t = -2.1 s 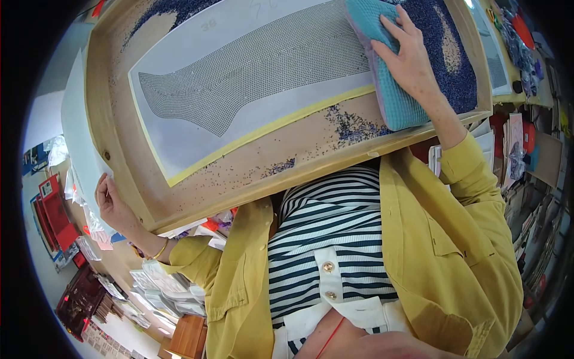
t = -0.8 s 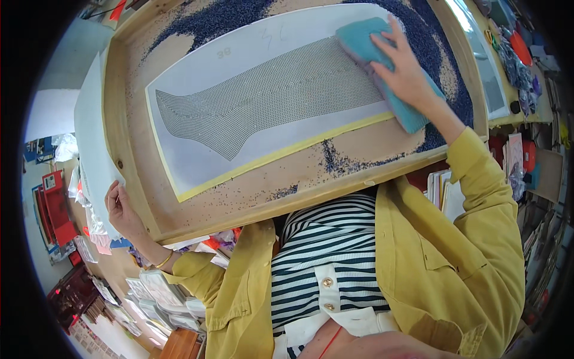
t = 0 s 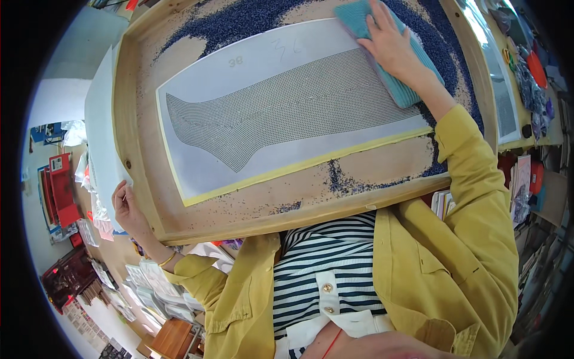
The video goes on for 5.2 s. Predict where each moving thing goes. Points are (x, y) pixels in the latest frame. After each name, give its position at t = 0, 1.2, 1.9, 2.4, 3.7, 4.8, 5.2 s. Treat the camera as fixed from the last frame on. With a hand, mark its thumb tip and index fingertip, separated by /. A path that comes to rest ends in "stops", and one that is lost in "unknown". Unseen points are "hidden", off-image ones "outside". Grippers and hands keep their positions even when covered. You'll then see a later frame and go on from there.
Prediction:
teal brush pad: (389, 54) (400, 85) (432, 94) (451, 98) (432, 91) (441, 70) (434, 74)
white backing sheet: (100, 130) hidden (100, 126) (99, 123) hidden (100, 116) (100, 118)
right hand: (363, 39)/(366, 16) (386, 74)/(385, 49) (420, 76)/(431, 57) (439, 85)/(443, 64) (414, 79)/(414, 55) (426, 62)/(421, 44) (414, 68)/(410, 48)

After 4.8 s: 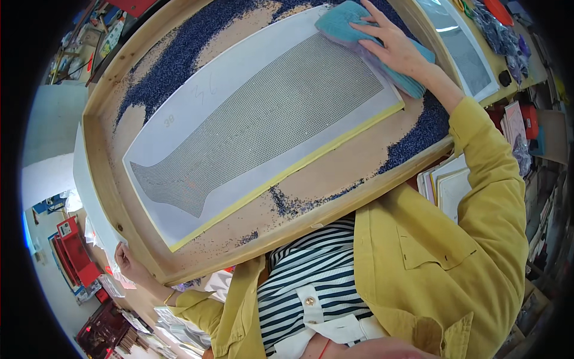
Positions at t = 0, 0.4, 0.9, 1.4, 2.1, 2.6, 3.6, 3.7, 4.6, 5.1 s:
teal brush pad: (374, 47) (365, 55) (356, 38) (338, 12) (324, 17) (338, 21) outside outside stops
white backing sheet: (88, 193) (88, 195) (87, 198) (88, 201) (89, 202) (89, 203) (112, 254) (116, 266) (128, 276) (98, 258)
right hand: (358, 44)/(346, 26) (344, 56)/(333, 36) (342, 38)/(329, 19) (326, 14)/(313, 4) (311, 22)/(296, 11) (323, 20)/(311, 12) outside (283, 13)/outside (224, 237)/(202, 231) (206, 238)/(183, 233)

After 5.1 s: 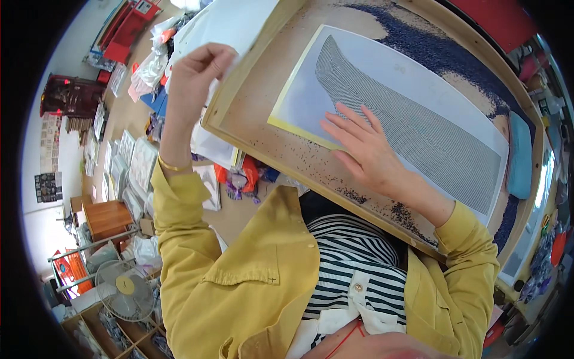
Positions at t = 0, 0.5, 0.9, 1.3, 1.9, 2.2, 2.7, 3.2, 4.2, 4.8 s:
clear transfer film: (224, 27) (295, 69) (308, 47) (324, 46) (377, 39) (398, 55) (471, 10) (515, 73) hidden (428, 109)
white backing sheet: (220, 27) (258, 36) (252, 33) (252, 21) (239, 43) (228, 57) (247, 10) (283, 22) (228, 47) (231, 55)
left hand: (229, 56)/(235, 55) (246, 70)/(257, 64) (201, 50)/(209, 35) (253, 70)/(239, 30) (185, 48)/(196, 7) (154, 11)/outside (149, 13)/(157, 11) (121, 51)/(129, 55) (173, 37)/(142, 38) (191, 40)/(162, 32)
right hand: (334, 155)/(323, 128) (332, 91)/(329, 96) (363, 45)/(350, 46) (391, 33)/(361, 38) (452, 49)/(441, 42) (503, 33)/(487, 12) unknown

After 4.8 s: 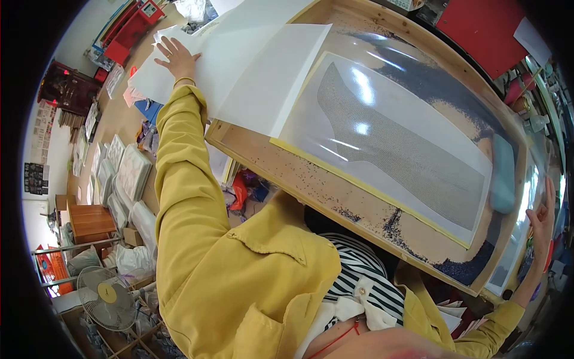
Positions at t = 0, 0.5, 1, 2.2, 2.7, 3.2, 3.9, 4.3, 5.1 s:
clear transfer film: (417, 135) (421, 150) (426, 175) (423, 185) (409, 175) (406, 176) (414, 165) (419, 162) (396, 154)
white backing sheet: (233, 72) (254, 65) (264, 49) (260, 56) (242, 72) (243, 79) (264, 72) (268, 62) (248, 74)
left hand: (196, 51)/(170, 39) (262, 31)/(247, 15) (283, 68)/(295, 38) (294, 84)/(307, 34) (291, 73)/(301, 34) (298, 66)/(302, 29) (305, 85)/(320, 47) (302, 85)/(317, 46) (305, 87)/(327, 54)

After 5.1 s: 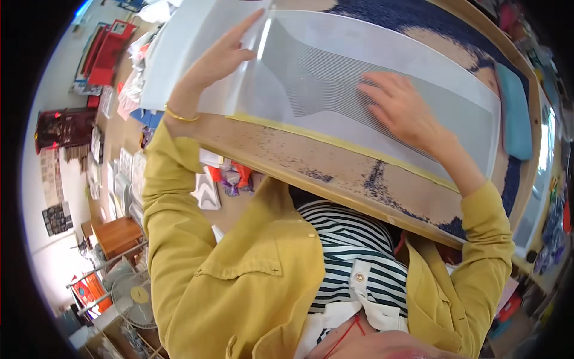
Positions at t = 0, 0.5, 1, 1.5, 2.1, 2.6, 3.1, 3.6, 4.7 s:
clear transfer film: (368, 99) (376, 90) (373, 86) (379, 97) (399, 106) (390, 103) (388, 102) (392, 105) (372, 96)
left hand: (248, 54)/(261, 14) (269, 57)/(273, 30) (263, 54)/(260, 35) (319, 91)/(326, 55) (367, 144)/(388, 109) (332, 169)/(360, 136) (311, 151)/(333, 140) (353, 98)/(369, 64) (256, 54)/(267, 29)
right hand: (376, 104)/(364, 85) (277, 59)/(270, 42) (269, 62)/(269, 38) (341, 113)/(331, 82) (413, 151)/(424, 115) (391, 136)/(386, 103) (395, 160)/(393, 124) (450, 124)/(452, 94) (463, 130)/(473, 109)

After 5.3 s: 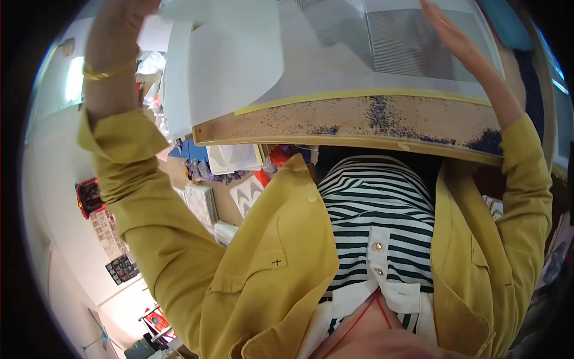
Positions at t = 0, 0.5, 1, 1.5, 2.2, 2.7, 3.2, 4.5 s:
teal brush pad: (507, 20) (507, 20) (507, 20) (507, 20) (507, 20) (507, 20) (507, 20) outside
clear transfer film: (359, 31) (491, 43) (150, 5) outside hidden (536, 64) hidden hidden
white backing sheet: (229, 54) (189, 16) outside outside hidden (535, 66) (545, 67) hidden
right hand: (435, 22)/(425, 3) (482, 7)/outside outside unknown

